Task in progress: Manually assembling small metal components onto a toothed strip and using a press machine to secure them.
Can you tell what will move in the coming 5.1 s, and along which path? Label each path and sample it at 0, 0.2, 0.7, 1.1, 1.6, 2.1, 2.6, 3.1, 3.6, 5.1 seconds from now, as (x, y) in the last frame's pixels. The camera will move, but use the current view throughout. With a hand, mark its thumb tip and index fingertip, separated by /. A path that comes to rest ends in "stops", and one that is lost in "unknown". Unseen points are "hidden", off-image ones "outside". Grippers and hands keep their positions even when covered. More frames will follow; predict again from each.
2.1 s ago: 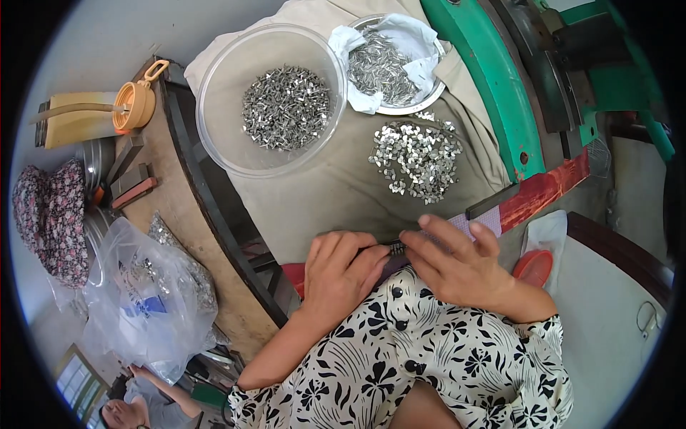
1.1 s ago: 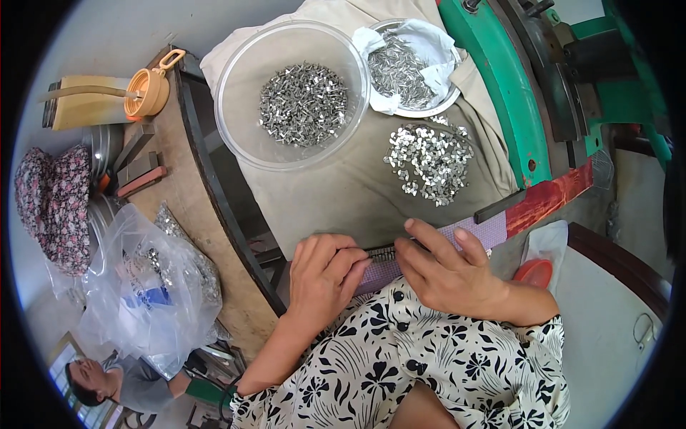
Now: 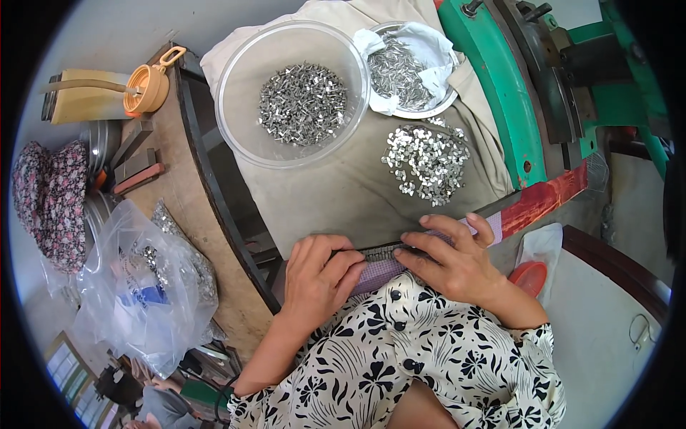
toothed metal strip: (385, 252) (385, 254) (386, 251) (388, 253) (388, 256) (382, 229) (382, 225) (380, 224) (380, 223) (391, 224)
bunch of thin metal pins: hidden hidden hidden hidden hidden hidden hidden hidden (381, 90) (400, 68)
left hand: (359, 267)/(355, 257) (359, 270)/(351, 255) (357, 268)/(352, 255) (353, 272)/(348, 254) (349, 272)/(350, 254) (348, 249)/(344, 228) (349, 247)/(345, 225) (345, 245)/(341, 227) (347, 244)/(342, 224) (403, 123)/(403, 89)
right hand: (416, 263)/(404, 255) (426, 260)/(420, 254) (424, 253)/(419, 245) (427, 258)/(426, 240) (431, 259)/(430, 248) (430, 230)/(428, 218) (422, 84)/(422, 68) (389, 94)/(387, 85) (388, 93)/(392, 87) (402, 65)/(398, 68)

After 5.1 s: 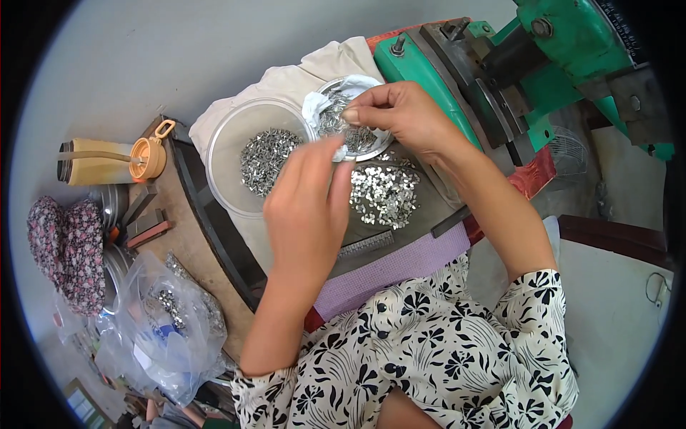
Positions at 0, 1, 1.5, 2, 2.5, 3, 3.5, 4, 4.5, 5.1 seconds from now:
toothed metal strip: (362, 246) (362, 246) (362, 246) (362, 246) (362, 246) (362, 246) (344, 251) (356, 248) (349, 261) (349, 262)
bunch of thin metal pins: (344, 119) hidden hidden hidden hidden (372, 150) hidden hidden hidden (328, 256)
left hand: (345, 168)/(336, 143) (387, 98)/(384, 94) (383, 92)/(381, 94) (357, 117)/(355, 114) (360, 121)/(350, 113) (346, 155)/(347, 141) (337, 269)/(326, 250) (346, 267)/(338, 249) (334, 278)/(324, 264) (332, 274)/(327, 260)
right hand: (344, 117)/(344, 119) (399, 93)/(388, 94) (403, 82)/(388, 81) (371, 100)/(370, 105) (370, 111)/(374, 107) (375, 149)/(379, 148) (348, 239)/(344, 232) (355, 234)/(353, 226) (346, 248)/(346, 239) (334, 258)/(337, 249)

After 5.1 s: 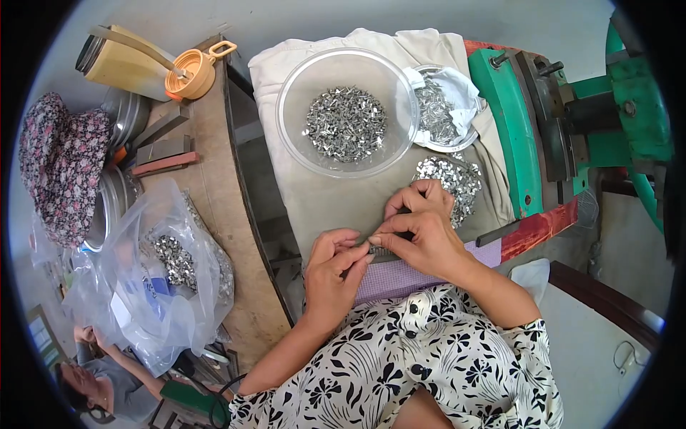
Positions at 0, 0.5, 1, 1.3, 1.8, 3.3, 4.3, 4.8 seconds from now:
bunch of thin metal pins: (370, 240) (370, 241) (373, 242) (378, 241) (385, 241) (397, 235) (413, 238) (421, 237)
right hand: (376, 244)/(380, 236) (380, 246)/(381, 236) (380, 248)/(386, 237) (385, 248)/(390, 239) (392, 249)/(395, 240) (407, 242)/(406, 234) (421, 244)/(423, 235) (429, 244)/(429, 235)

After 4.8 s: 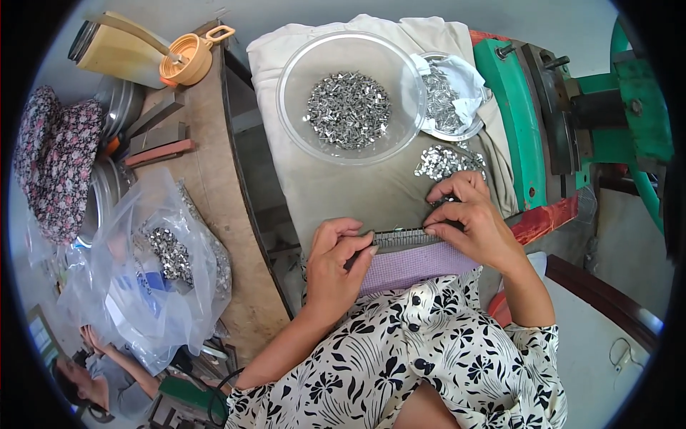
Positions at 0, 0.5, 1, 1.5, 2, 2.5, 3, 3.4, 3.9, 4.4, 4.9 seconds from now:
toothed metal strip: (396, 241) (394, 243) (393, 243) (403, 241) (405, 241) (411, 239) (411, 239) (404, 243) stops
bunch of thin metal pins: (424, 227) (374, 230) (372, 231) (396, 226) (408, 209) (419, 193) hidden hidden hidden hidden hidden
right hand: (433, 235)/(432, 225) (385, 235)/(386, 225) (386, 235)/(385, 225) (406, 226)/(404, 218) (409, 220)/(409, 214) (428, 194)/(419, 189) (415, 222)/(416, 215) (405, 238)/(406, 230) (400, 242)/(401, 233) stops

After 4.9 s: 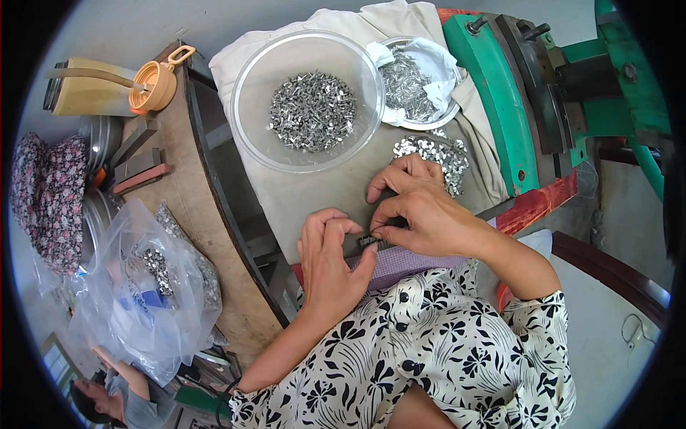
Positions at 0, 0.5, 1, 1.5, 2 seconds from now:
toothed metal strip: (384, 242) (382, 243) (391, 238) (396, 235) (397, 238)
plain dark metal bar: (496, 210) (496, 210) (477, 208) (462, 206) (419, 223)
left hand: (368, 252)/(354, 230) (362, 253)/(348, 231) (361, 263)/(342, 243) (361, 260)/(355, 246) (362, 261)/(354, 251)
right hand: (383, 235)/(382, 229) (382, 237)/(380, 231) (417, 218)/(414, 207) (454, 231)/(459, 222) (447, 245)/(440, 232)

